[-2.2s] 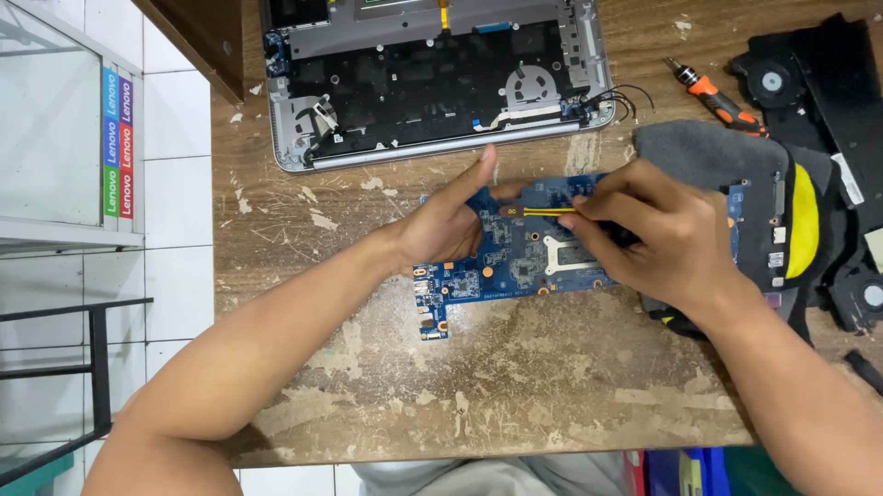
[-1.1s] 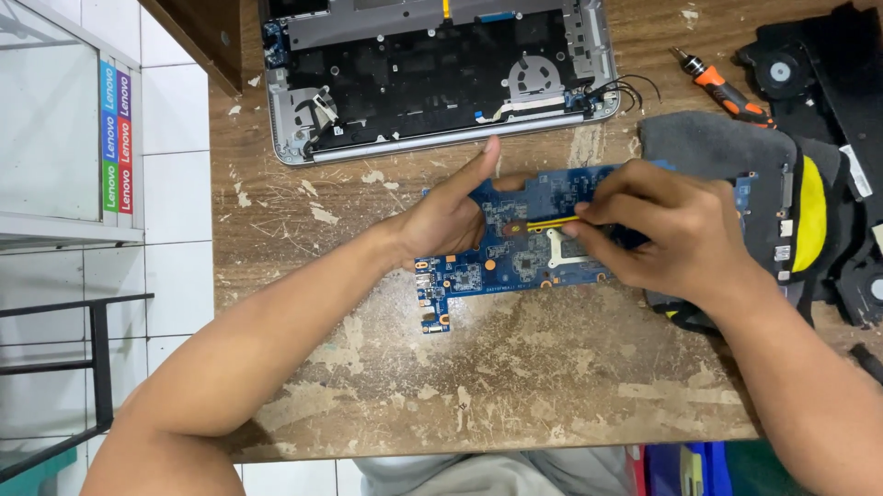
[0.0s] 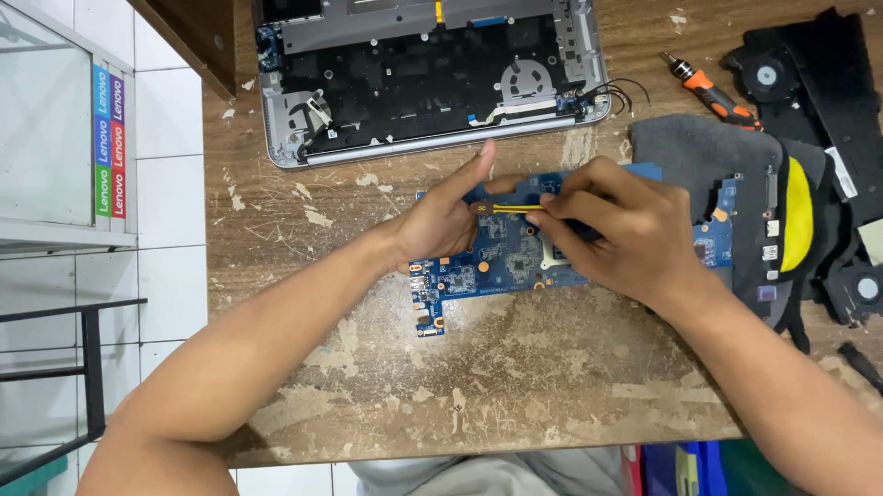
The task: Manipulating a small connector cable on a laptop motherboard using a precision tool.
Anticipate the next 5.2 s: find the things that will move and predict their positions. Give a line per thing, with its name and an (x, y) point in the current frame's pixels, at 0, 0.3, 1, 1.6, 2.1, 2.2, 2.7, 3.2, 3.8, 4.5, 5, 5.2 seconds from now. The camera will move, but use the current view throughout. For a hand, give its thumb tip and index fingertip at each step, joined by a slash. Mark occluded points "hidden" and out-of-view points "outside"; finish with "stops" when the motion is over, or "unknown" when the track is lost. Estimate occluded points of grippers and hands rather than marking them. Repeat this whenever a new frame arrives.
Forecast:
small yellow-handled brush: (528, 208) (531, 242) (551, 217) (541, 234) (536, 217) (536, 231) (552, 190) (535, 248) (530, 210) (554, 235) (571, 222) (580, 209)
left hand: (487, 143)/(547, 183) (491, 149)/(564, 193) (490, 146)/(555, 185) (488, 147)/(559, 196) (492, 146)/(558, 191) (492, 150)/(561, 193) (490, 145)/(560, 192) (489, 144)/(565, 198) (487, 145)/(545, 186) (490, 144)/(561, 191) (520, 260)/(557, 221) (529, 279)/(564, 218)
right hand: (530, 210)/(553, 213) (532, 245)/(557, 244) (551, 221)/(575, 220) (543, 233)/(571, 233) (539, 217)/(562, 220) (539, 235)/(566, 235) (555, 193)/(576, 194) (533, 254)/(564, 249) (531, 213)/(555, 214) (556, 237)/(584, 237) (575, 221)/(599, 216) (586, 205)/(606, 207)

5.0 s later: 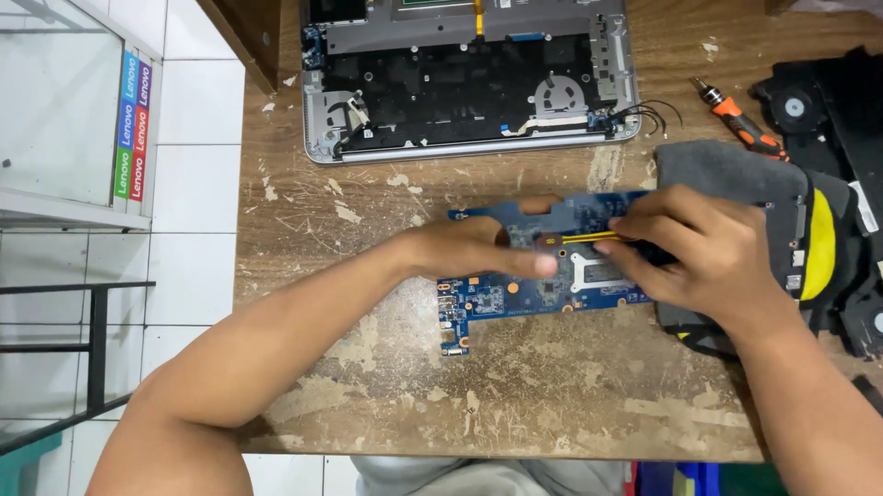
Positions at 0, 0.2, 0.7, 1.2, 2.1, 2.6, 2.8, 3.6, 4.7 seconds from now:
blue laptop motherboard: (611, 259) (606, 262) (598, 271) stops
small yellow-handled brush: (596, 236) (605, 223) (524, 244) (517, 229) (524, 224) (514, 251) (515, 237) (522, 231) (514, 249)
left hand: (549, 268)/(581, 233) (556, 287)/(589, 231) (562, 296)/(572, 268) (561, 301)/(574, 261) (560, 309)/(584, 252) (555, 313)/(571, 268) (555, 308)/(587, 252) (555, 308)/(597, 240) (556, 309)/(581, 260)
right hand: (600, 234)/(624, 232) (611, 220)/(632, 223) (538, 242)/(550, 237) (521, 232)/(547, 236) (533, 221)/(555, 229) (521, 253)/(543, 257) (525, 241)/(543, 238) (531, 234)/(548, 235) (522, 249)/(542, 248)

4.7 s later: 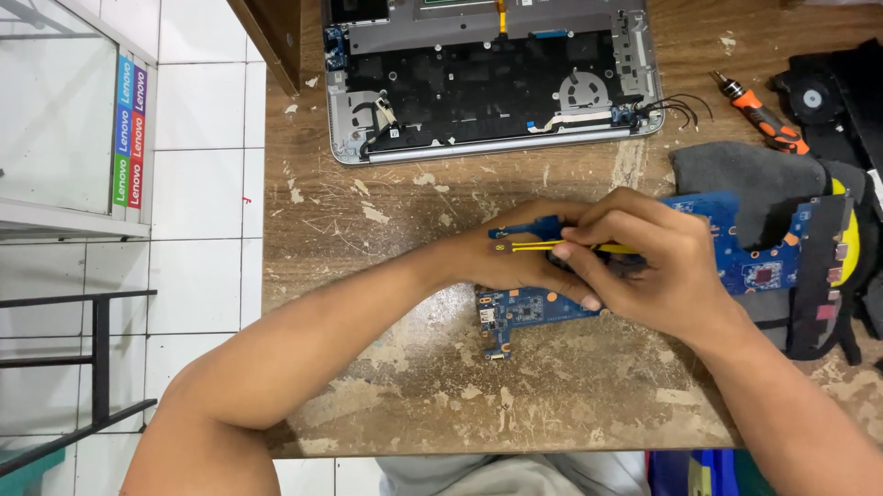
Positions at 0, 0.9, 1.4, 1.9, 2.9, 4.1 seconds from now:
small yellow-handled brush: (550, 245) (551, 236) (563, 217) (570, 188) (561, 210) (530, 232)
left hand: (597, 303)/(619, 254) (598, 302)/(623, 245) (603, 288)/(632, 233) (596, 287)/(574, 287) (598, 293)/(576, 280) (580, 285)/(573, 284)
right hand: (559, 245)/(579, 243) (558, 238)/(579, 239) (570, 220)/(590, 222) (580, 186)/(597, 200) (568, 216)/(589, 219) (536, 236)/(552, 237)

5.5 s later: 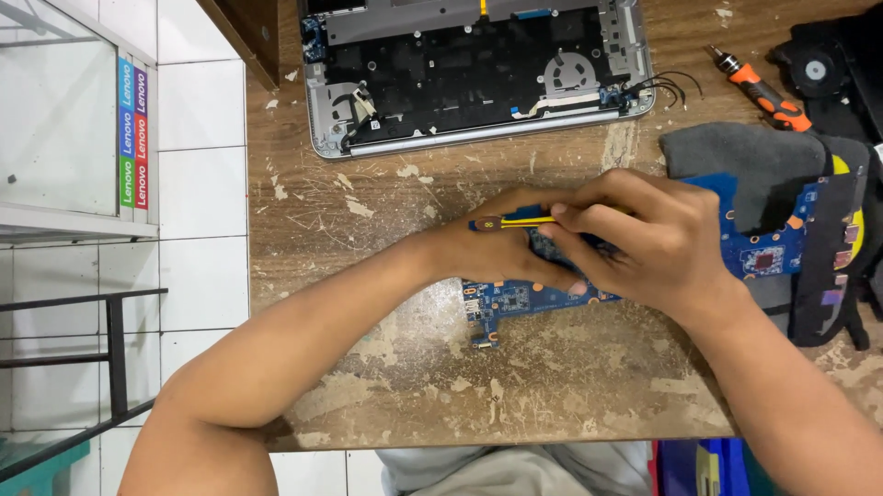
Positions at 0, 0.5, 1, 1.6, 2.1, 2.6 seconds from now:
small yellow-handled brush: (537, 220) (539, 226) (568, 209) (594, 205) (598, 222) (625, 216)
left hand: (584, 288)/(608, 236) (587, 292)/(601, 254) (588, 288)/(614, 228) (587, 289)/(604, 239) (590, 283)/(598, 242) (573, 257)/(586, 224)
right hand: (547, 218)/(566, 224) (548, 226)/(566, 227) (575, 207)/(597, 212) (604, 200)/(629, 210) (608, 227)/(626, 223) (639, 213)/(659, 218)

